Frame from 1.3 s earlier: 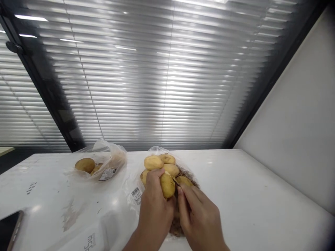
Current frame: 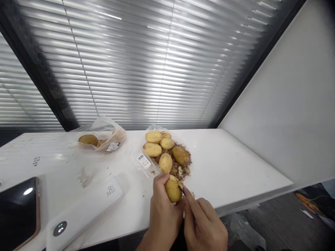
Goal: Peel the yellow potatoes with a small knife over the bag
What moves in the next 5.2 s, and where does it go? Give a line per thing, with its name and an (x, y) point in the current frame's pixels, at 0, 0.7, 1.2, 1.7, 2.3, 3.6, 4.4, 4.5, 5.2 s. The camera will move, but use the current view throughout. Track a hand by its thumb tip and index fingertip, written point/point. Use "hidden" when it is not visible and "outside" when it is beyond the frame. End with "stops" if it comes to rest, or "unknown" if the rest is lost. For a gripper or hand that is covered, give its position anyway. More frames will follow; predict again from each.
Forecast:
partly peeled yellow potato: (173, 189) (172, 190) (171, 190) (172, 190) (171, 190) (169, 188) (168, 186) stops
small black-handled knife: (182, 190) (179, 192) (176, 189) (179, 189) (177, 187) (176, 184) stops
left hand: (179, 193)/(166, 176) (175, 193)/(165, 178) (175, 195)/(167, 178) (176, 194)/(167, 178) (178, 193)/(167, 177) (169, 182)/(165, 177) (177, 186)/(162, 174) (177, 187)/(162, 174) (175, 189)/(162, 174)
right hand: (185, 203)/(184, 187) (182, 202)/(179, 192) (181, 200)/(178, 190) (182, 196)/(179, 192) (183, 191)/(178, 194) (181, 188)/(175, 193) (186, 189)/(176, 193) (186, 190)/(176, 192) (189, 195)/(178, 197)

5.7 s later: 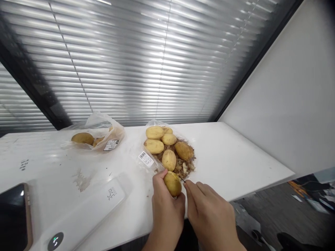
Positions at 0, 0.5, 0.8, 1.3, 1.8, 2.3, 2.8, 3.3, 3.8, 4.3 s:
left hand: (179, 190)/(166, 172) (184, 186)/(167, 173) (183, 185)/(167, 172) (182, 182)/(168, 173) (183, 186)/(167, 172) (180, 190)/(167, 173) (179, 188)/(166, 173) (178, 189)/(167, 172) (175, 192)/(167, 173) (181, 188)/(168, 173)
right hand: (196, 189)/(186, 196) (197, 190)/(187, 197) (192, 187)/(185, 193) (192, 187)/(181, 189) (196, 193)/(184, 191) (199, 192)/(186, 190) (199, 192)/(186, 187) (190, 182)/(184, 189) (188, 179)/(189, 193) (192, 181)/(186, 189)

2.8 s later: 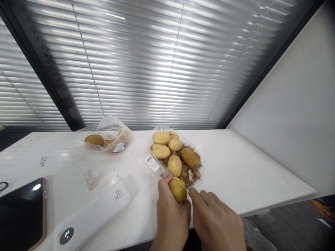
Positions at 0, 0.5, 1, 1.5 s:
right hand: (206, 201)/(192, 195) (196, 190)/(189, 197) (194, 187)/(195, 201) (199, 189)/(192, 197)

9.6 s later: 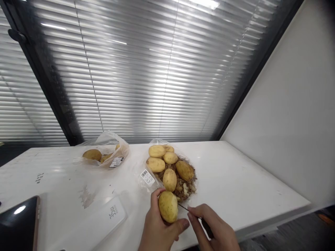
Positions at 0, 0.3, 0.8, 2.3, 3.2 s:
partly peeled yellow potato: (168, 206) (169, 207) (171, 208) (175, 210) (179, 218)
small black-handled knife: (192, 213) (185, 212) (183, 214) (191, 202) (195, 198)
left hand: (187, 214)/(167, 191) (181, 211)/(166, 191) (179, 214)/(166, 191) (181, 217)/(173, 199) (183, 227)/(177, 201)
right hand: (191, 215)/(188, 217) (191, 216)/(186, 220) (188, 220)/(186, 223) (191, 201)/(189, 209) (195, 202)/(200, 208)

